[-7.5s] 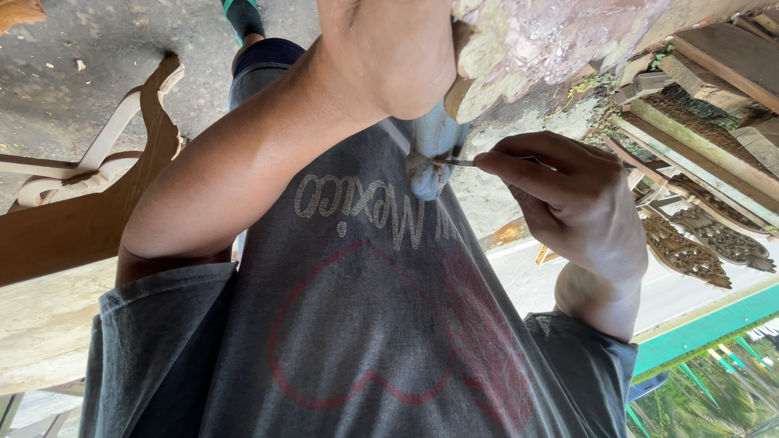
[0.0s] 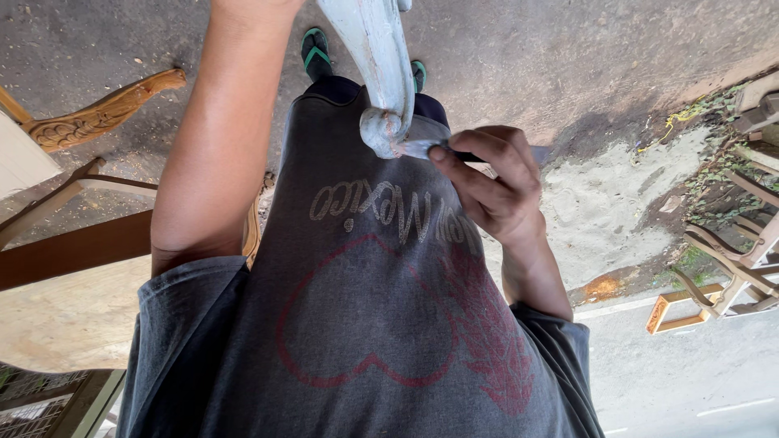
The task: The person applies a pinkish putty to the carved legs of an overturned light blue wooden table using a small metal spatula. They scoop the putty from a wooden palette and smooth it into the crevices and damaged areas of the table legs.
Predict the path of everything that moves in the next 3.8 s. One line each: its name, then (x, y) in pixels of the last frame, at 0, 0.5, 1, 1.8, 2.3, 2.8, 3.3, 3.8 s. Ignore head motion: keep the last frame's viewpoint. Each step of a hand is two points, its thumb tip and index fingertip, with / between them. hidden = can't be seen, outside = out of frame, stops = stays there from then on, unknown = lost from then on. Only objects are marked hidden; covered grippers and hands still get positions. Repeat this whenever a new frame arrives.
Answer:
small metal spatula with dark handle: (463, 152) (464, 151) (448, 157) (463, 138) (461, 107) (461, 127) (570, 128) (614, 142)
right hand: (433, 164)/(432, 160) (451, 154)/(442, 152) (450, 166)/(440, 150) (452, 147)/(447, 136) (460, 115)/(440, 113) (466, 128)/(461, 116) (536, 107)/(547, 110) (621, 104)/(616, 100)

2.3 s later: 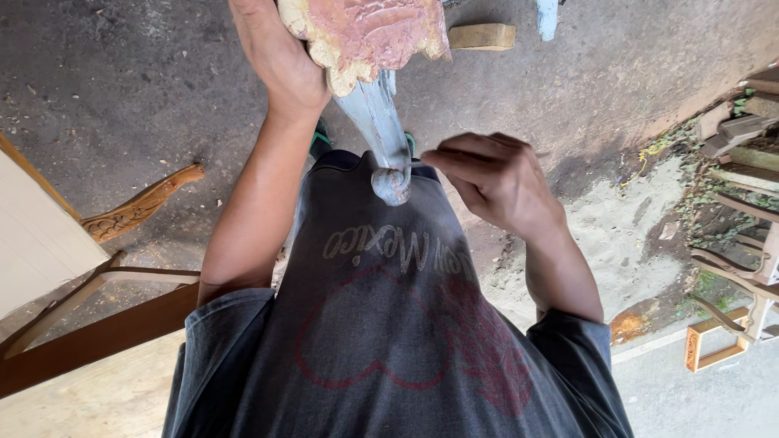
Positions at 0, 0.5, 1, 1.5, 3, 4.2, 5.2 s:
small metal spatula with dark handle: (446, 158) (447, 171) (529, 162) (565, 168) (336, 5) (343, 100) (340, 89)
scalloped wooden palette with pink putty: (365, 22) outside outside outside outside outside outside
right hand: (446, 164)/(430, 165) (451, 171)/(446, 163) (501, 151)/(509, 152) (561, 140)/(559, 139) (332, 24)/(352, 3) (318, 97)/(355, 93) (315, 84)/(351, 78)

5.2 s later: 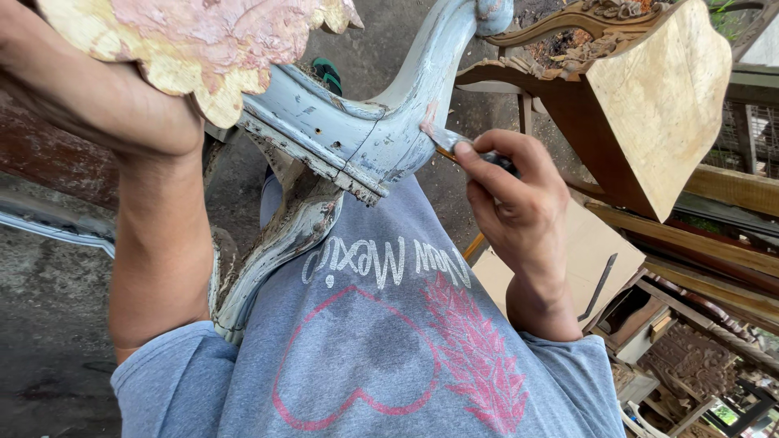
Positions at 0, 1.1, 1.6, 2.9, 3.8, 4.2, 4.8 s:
small metal spatula with dark handle: (470, 151) (487, 167) (497, 140) (468, 176) (456, 172) (472, 191) (438, 196)
scalloped wooden palette with pink putty: (207, 24) outside outside outside outside outside outside
left hand: (77, 39)/(16, 10) outside outside outside outside outside (77, 12)/outside
right hand: (472, 170)/(462, 149) (493, 187)/(495, 162) (498, 164)/(494, 139) (481, 171)/(474, 147) (461, 199)/(456, 171) (469, 220)/(460, 192) (440, 228)/(428, 196)

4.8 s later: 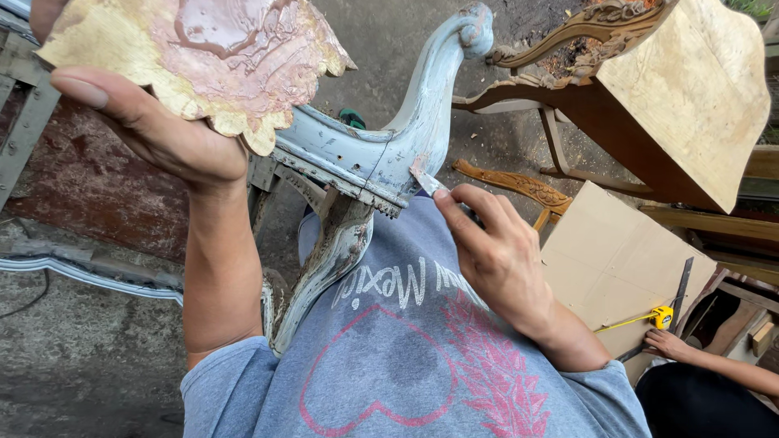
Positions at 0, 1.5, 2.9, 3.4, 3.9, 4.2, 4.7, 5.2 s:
small metal spatula with dark handle: (447, 196) (453, 206) (418, 259) (646, 98) (605, 17) outside hidden hidden
scalloped wooden palette with pink putty: (207, 43) (210, 40) outside outside hidden hidden hidden hidden
left hand: (163, 98)/(69, 73) (120, 98)/(63, 61) outside unknown
right hand: (454, 224)/(437, 196) (471, 208)/(461, 185) (479, 229)/(472, 218) (662, 84)/(715, 62) outside outside unknown

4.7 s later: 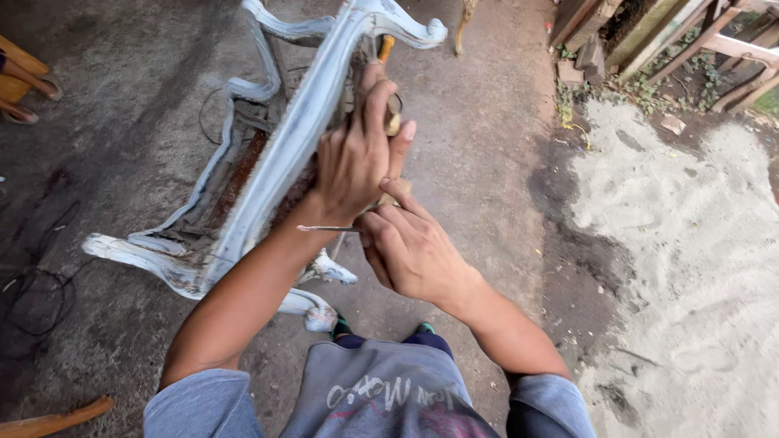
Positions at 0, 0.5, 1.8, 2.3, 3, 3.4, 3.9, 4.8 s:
small metal spatula with dark handle: (343, 229) (437, 201) (569, 194) (572, 187) (584, 187) (618, 212) (599, 210) (537, 278)
scalloped wooden palette with pink putty: (392, 122) (463, 109) (587, 136) (605, 143) (590, 143) (563, 139) (564, 135) hidden
left hand: (406, 120)/(386, 81) (484, 121)/(467, 79) (607, 152)/(584, 118) (627, 160)/(607, 125) (612, 155)/(588, 125) (579, 144)/(561, 111) (580, 146)/(565, 114) (353, 125)/(360, 134)
right hand: (364, 234)/(360, 222) (449, 212)/(463, 202) (569, 212)/(586, 199) (573, 211)/(584, 197) (585, 207)/(596, 196) (619, 211)/(625, 202) (598, 209)/(599, 200) (541, 265)/(539, 259)

